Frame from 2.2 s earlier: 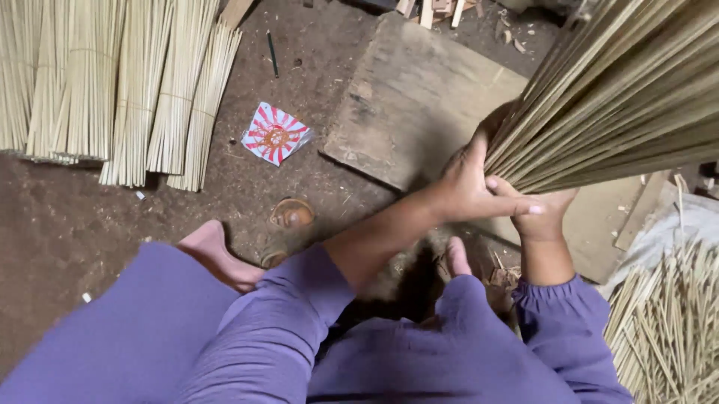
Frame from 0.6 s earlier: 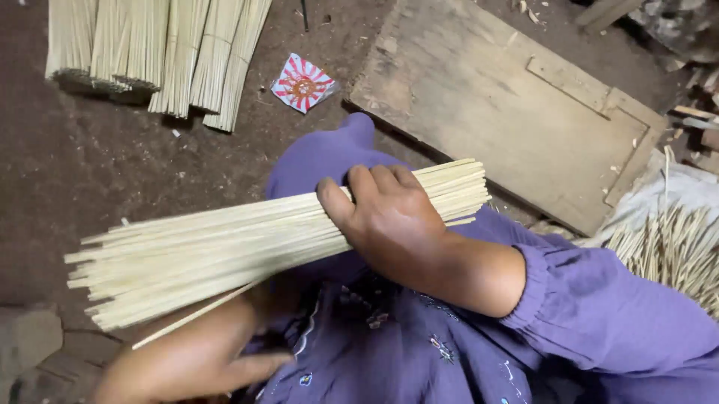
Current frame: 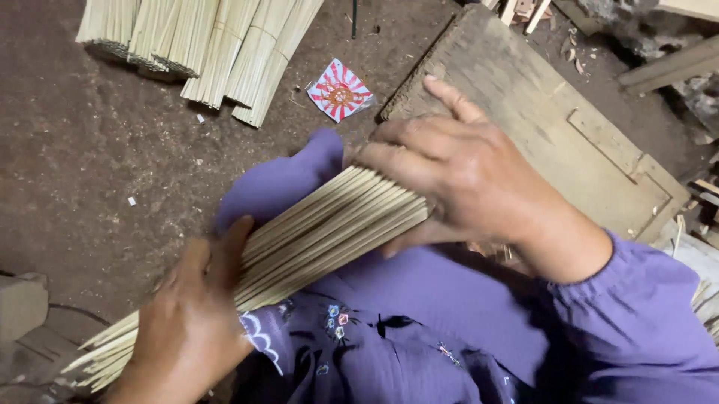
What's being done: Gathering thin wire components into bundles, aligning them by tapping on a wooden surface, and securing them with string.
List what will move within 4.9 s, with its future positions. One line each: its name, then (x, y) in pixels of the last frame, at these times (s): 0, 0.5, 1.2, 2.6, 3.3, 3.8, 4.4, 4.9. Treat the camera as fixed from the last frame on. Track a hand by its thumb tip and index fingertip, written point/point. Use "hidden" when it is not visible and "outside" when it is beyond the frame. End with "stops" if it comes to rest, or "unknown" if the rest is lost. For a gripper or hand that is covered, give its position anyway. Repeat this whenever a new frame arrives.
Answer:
bundle of thin pale sticks: (281, 252) (260, 274) (301, 253) (385, 265) (386, 310) (370, 263) (354, 248) (405, 287)
rubber band: hidden hidden (392, 63) hidden (594, 278) (401, 235) (431, 239) (452, 271)
left hand: (240, 303)/(244, 220) (208, 290)/(212, 258) (249, 289)/(249, 233) (425, 306)/(424, 245) (404, 360)/(415, 318) (398, 330)/(436, 244) (397, 263)/(395, 200) (437, 323)/(433, 244)
right hand: (379, 259)/(353, 151) (371, 92)/(379, 98) (413, 52)/(410, 34) (492, 294)/(455, 135) (493, 312)/(495, 152) (412, 229)/(416, 238) (448, 269)/(483, 131) (554, 155)/(486, 183)

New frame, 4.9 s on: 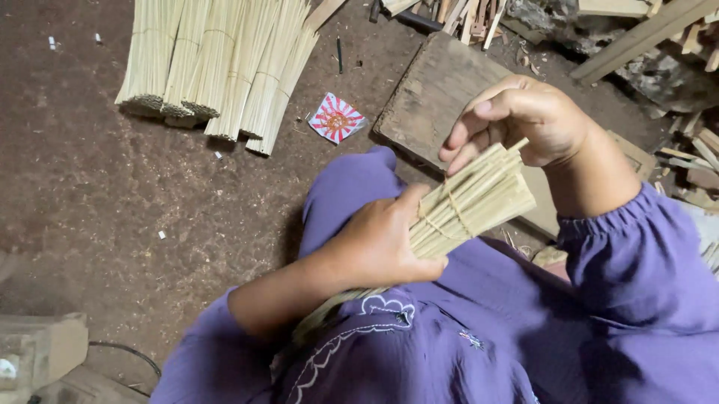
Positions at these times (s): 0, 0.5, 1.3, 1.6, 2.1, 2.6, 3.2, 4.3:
bundle of thin pale sticks: (410, 236) (491, 176) (472, 188) (468, 144) (564, 117) (621, 105) (605, 134) (504, 96)
rubber band: (445, 215) (567, 129) (459, 195) (466, 128) hidden hidden hidden (508, 117)
left hand: (440, 258)/(426, 199) (427, 285)/(417, 183) (425, 267)/(414, 217) (452, 228)/(443, 154) (605, 57)/(577, 131) (616, 150)/(645, 61) (507, 193)/(507, 129) (551, 136)/(530, 125)
right hand: (496, 104)/(455, 137) (648, 100)/(591, 70) (536, 161)/(501, 97) (482, 119)/(473, 104) (544, 123)/(562, 99) (552, 128)/(580, 111) (536, 146)/(553, 136) (585, 158)/(537, 145)

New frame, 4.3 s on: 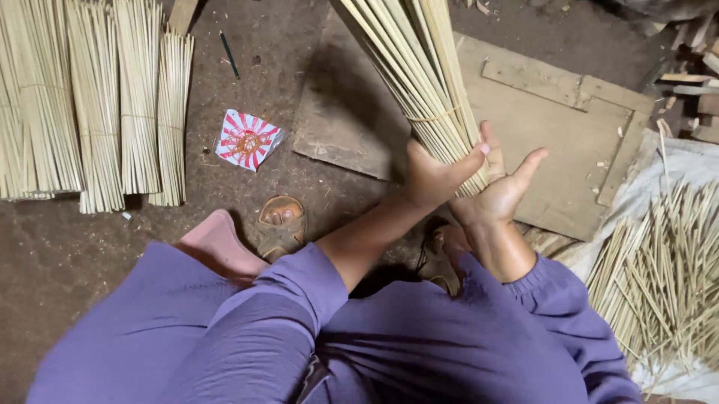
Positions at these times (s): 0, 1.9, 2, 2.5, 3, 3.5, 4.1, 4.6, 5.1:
bundle of thin pale sticks: hidden (646, 273) (661, 274) (655, 274) (652, 267) (628, 272) (661, 290) (583, 223) (650, 122)
right hand: (542, 158)/(484, 136) (597, 283)/(611, 298) (621, 273)/(656, 295) (620, 297)/(669, 304) (626, 289)/(655, 302) (601, 273)/(616, 299) (619, 314)/(635, 320) (549, 287)/(582, 268) (563, 257)/(630, 235)

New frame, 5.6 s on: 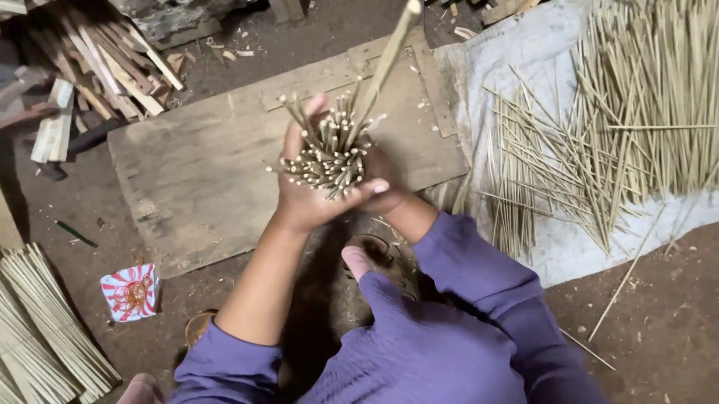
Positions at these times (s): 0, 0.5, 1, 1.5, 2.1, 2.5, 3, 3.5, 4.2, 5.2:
bundle of thin pale sticks: (329, 157) (339, 173) (309, 152) (328, 203) (318, 196) (315, 199) (315, 201) (306, 193) stops
left hand: (379, 180)/(316, 100) (366, 192)/(293, 117) (346, 199)/(324, 176) (357, 240)/(364, 238) (331, 246)/(329, 238) (329, 244)/(330, 235) (329, 248)/(325, 237) (332, 241)/(323, 225) (325, 238)/(319, 227) (322, 237)/(316, 225)
right hand: (326, 182)/(326, 132) (315, 179)/(326, 160) (326, 244)/(329, 222) (341, 256)/(360, 268) (341, 224)/(345, 224) (335, 231)/(342, 226) (337, 225)/(341, 224) (330, 225)/(334, 219) (334, 218)/(339, 212) (320, 225)/(328, 222)

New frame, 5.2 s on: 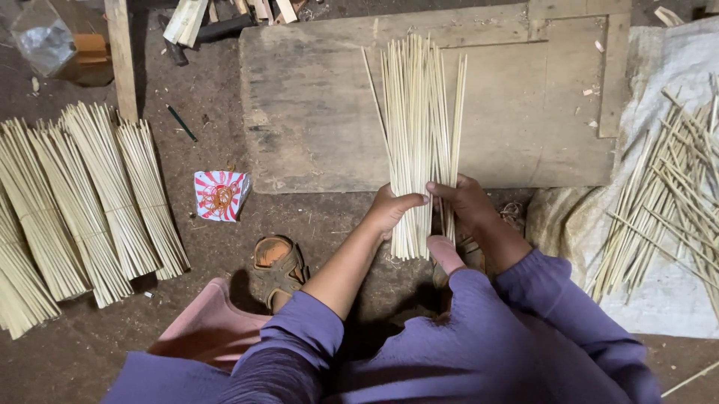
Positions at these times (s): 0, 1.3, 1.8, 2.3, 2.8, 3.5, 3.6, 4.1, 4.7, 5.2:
right hand: (425, 186)/(430, 185) (425, 188)/(432, 180) (421, 189)/(429, 181) (421, 188)/(429, 183) (423, 189)/(431, 180) (428, 186)/(439, 181) (422, 187)/(435, 181) (426, 186)/(439, 172) (425, 189)/(436, 185) (432, 187)/(438, 181)

